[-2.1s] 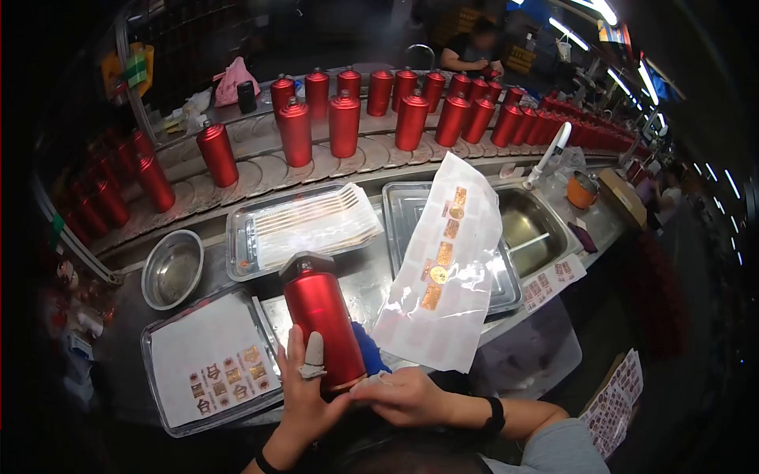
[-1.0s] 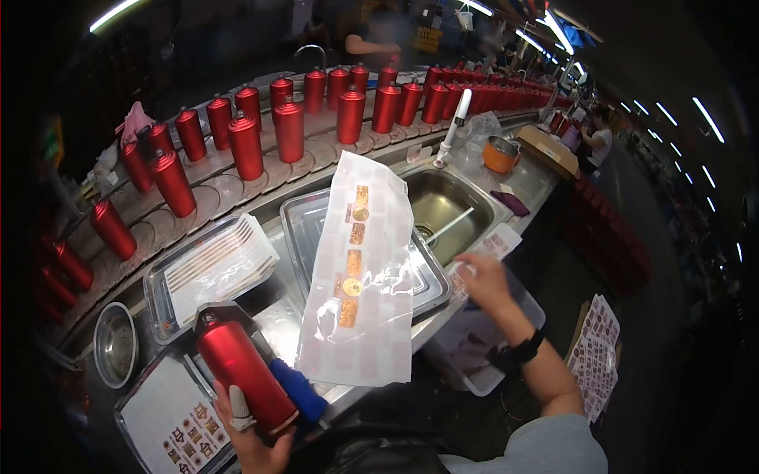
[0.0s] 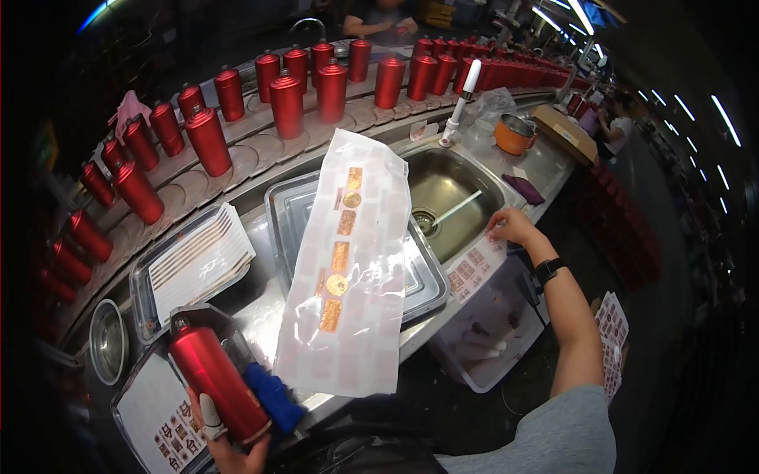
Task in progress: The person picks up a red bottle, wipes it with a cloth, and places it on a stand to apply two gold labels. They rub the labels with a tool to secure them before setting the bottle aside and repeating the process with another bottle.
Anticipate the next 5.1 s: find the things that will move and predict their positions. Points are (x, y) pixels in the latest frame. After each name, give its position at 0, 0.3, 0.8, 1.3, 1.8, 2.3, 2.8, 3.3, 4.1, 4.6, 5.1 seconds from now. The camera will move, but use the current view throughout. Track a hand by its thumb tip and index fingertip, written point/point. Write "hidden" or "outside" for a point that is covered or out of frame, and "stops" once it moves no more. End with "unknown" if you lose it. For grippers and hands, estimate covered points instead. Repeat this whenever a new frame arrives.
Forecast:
red bottle: (218, 379) (218, 379) (214, 379) (217, 382) (203, 391) (205, 395) (204, 386) stops
gold label decal: (493, 235) (481, 221) (435, 258) (343, 327) (208, 411) (187, 384) (202, 375) (199, 371) stops
dark blue scraper card: hidden (504, 236) (482, 247) (448, 263) (351, 330) (229, 399) hidden hidden hidden hidden hidden
left hand: (262, 433)/(204, 395) (260, 430)/(202, 394) (258, 433)/(204, 396) (267, 430)/(192, 390) (249, 437)/(195, 393) (202, 396)/(179, 365) (199, 395)/(182, 366) (200, 390)/(179, 364) stops
right hand: (490, 236)/(491, 229) (479, 218)/(483, 214) (448, 237)/(454, 224) (410, 231)/(418, 227) (218, 411)/(221, 401) (189, 378)/(187, 365) (209, 384)/(218, 362) (205, 383)/(218, 358) (205, 378)/(213, 357) (206, 371)/(214, 354) (200, 377)/(213, 354)

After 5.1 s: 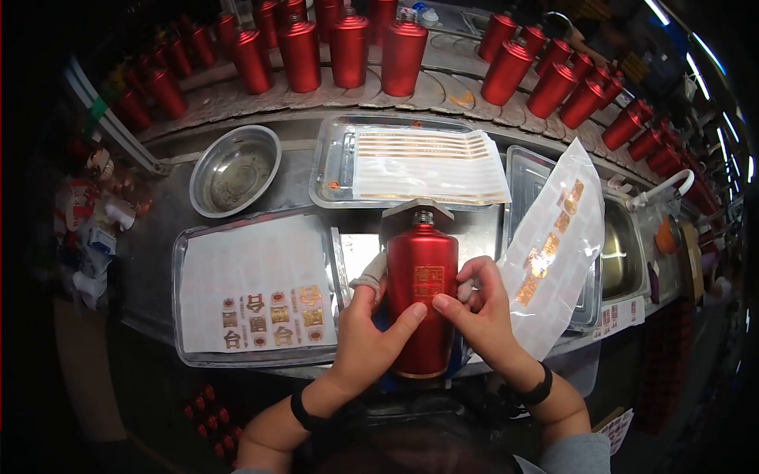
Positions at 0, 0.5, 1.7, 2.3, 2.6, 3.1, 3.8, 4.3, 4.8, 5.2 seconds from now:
dark blue scraper card: hidden hidden hidden hidden (471, 348) hidden hidden hidden (512, 332) (494, 330)
left hand: (420, 307)/(388, 258) (420, 308)/(385, 258) (408, 304)/(383, 257) (416, 311)/(387, 260) (393, 300)/(382, 260) (410, 307)/(386, 260) (416, 309)/(390, 258) (417, 311)/(388, 260) (382, 307)/(363, 266) (417, 321)/(392, 268)
right hand: (435, 296)/(460, 278) (438, 300)/(461, 278) (453, 299)/(462, 284) (442, 304)/(462, 282) (453, 300)/(464, 282) (444, 304)/(463, 281) (444, 302)/(465, 281) (443, 300)/(464, 282) (510, 275)/(503, 281) (492, 284)/(482, 289)

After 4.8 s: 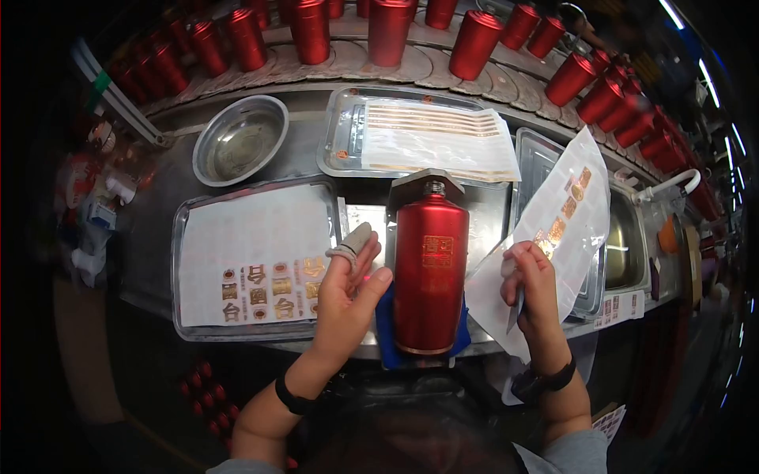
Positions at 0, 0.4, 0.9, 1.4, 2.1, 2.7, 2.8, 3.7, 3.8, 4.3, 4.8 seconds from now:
red bottle: (431, 273) (430, 273) (431, 271) (428, 271) (420, 270) (428, 270) (428, 268) (425, 284) (425, 287) (430, 272) (427, 272)
dark blue scraper card: (516, 308) (498, 304) (489, 268) (435, 273) (430, 261) (447, 297) (465, 333) (451, 221) (422, 272) (463, 333) (452, 325)
left hand: (385, 273)/(366, 231) (420, 288)/(396, 234) (426, 289)/(392, 233) (417, 292)/(385, 235) (398, 282)/(384, 238) (417, 291)/(426, 240) (420, 321)/(434, 282) (404, 340)/(411, 303) (390, 335)/(391, 299) (411, 323)/(397, 276) (411, 320)/(397, 272)
right hand: (516, 249)/(508, 256) (498, 256)/(487, 261) (489, 268)/(501, 236) (458, 280)/(447, 283) (445, 272)/(436, 277) (463, 307)/(457, 307) (471, 332)/(469, 320) (455, 235)/(449, 221) (441, 297)/(418, 291) (466, 324)/(481, 303) (457, 310)/(471, 297)

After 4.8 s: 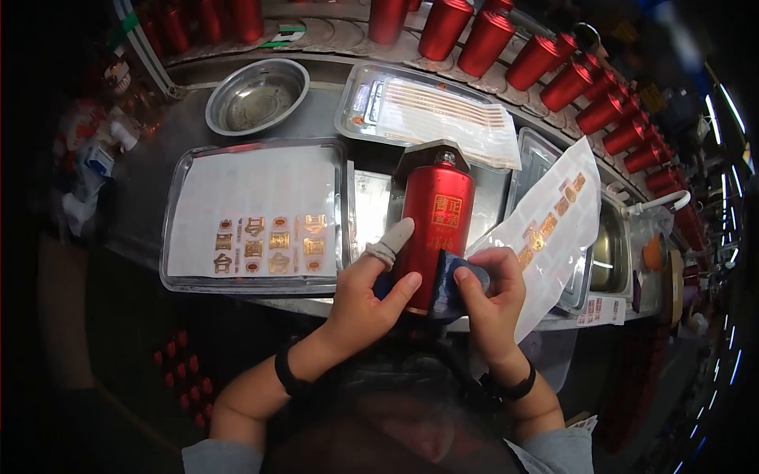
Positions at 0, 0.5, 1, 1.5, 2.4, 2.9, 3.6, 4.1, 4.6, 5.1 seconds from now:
red bottle: (433, 235) (434, 233) (434, 234) (434, 233) (437, 238) (423, 230) (224, 384) (216, 406) (295, 445) (293, 463)
left hand: (415, 277)/(407, 229) (414, 277)/(405, 229) (413, 277)/(405, 229) (414, 277)/(405, 229) (448, 163)/(446, 159) (431, 150)/(427, 151) (176, 413)/(150, 382) (212, 409)/(206, 413) (290, 450)/(295, 455) (291, 465)/(294, 470)
right hand: (460, 271)/(474, 260) (458, 271)/(473, 260) (455, 271)/(471, 260) (455, 269)/(471, 260) (459, 306)/(477, 263) (432, 308)/(472, 250) (360, 374)/(325, 312) (312, 365)/(295, 308) (265, 370)/(242, 337) (284, 366)/(260, 338)

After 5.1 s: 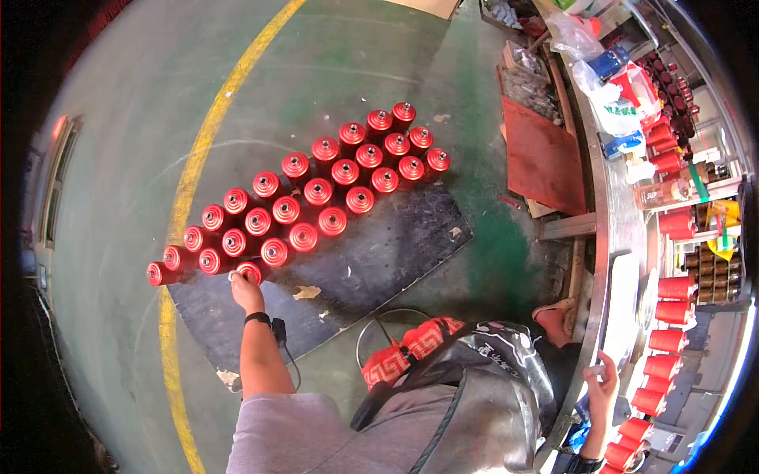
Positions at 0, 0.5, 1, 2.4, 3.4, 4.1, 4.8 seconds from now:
red bottle: (250, 274) (251, 269) (279, 253) hidden hidden hidden hidden
red bottle: hidden hidden hidden (684, 340) (673, 362) (670, 232) (654, 214)
red bottle: hidden hidden hidden (664, 393) (645, 415) (646, 437) (640, 435)
dark blue scraper card: hidden hidden hidden hidden (638, 420) (635, 459) (636, 462)
left hand: (249, 272)/(240, 275) (249, 267)/(240, 269) (258, 241)/(243, 242) (686, 341)/(694, 326) (690, 360)/(688, 356) (691, 225)/(686, 213) (693, 303)/(698, 286)
right hand: (587, 374)/(598, 353) (581, 371)/(591, 351) (584, 388)/(591, 369) (666, 395)/(669, 406) (652, 411)/(654, 423) (658, 444)/(659, 446) (655, 440)/(656, 433)

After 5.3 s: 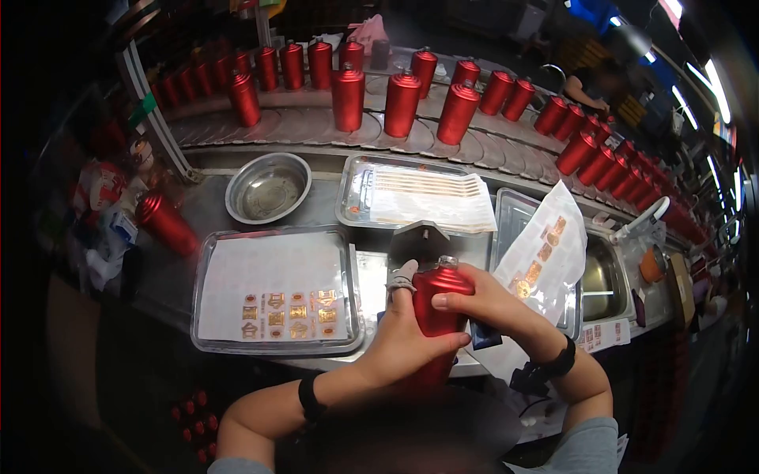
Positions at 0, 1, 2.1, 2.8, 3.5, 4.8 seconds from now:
red bottle: (439, 318) (420, 299) (407, 292) stops
dark blue scraper card: (484, 334) (481, 369) (466, 350) (473, 353) (461, 346) (466, 346)
metal tray with gold decal sheet: (277, 290) (277, 290) (271, 293) (270, 294) (271, 296) (260, 285)
left hand: (464, 339)/(412, 267) (431, 278)/(406, 260) (239, 294)/(212, 267) (211, 275)/(195, 256) (192, 262)/(193, 249) (279, 280)/(280, 286)
right hand: (433, 303)/(432, 280) (455, 340)/(450, 302) (447, 311)/(440, 306) (453, 315)/(447, 309) (444, 310)/(438, 305) (452, 307)/(445, 303)

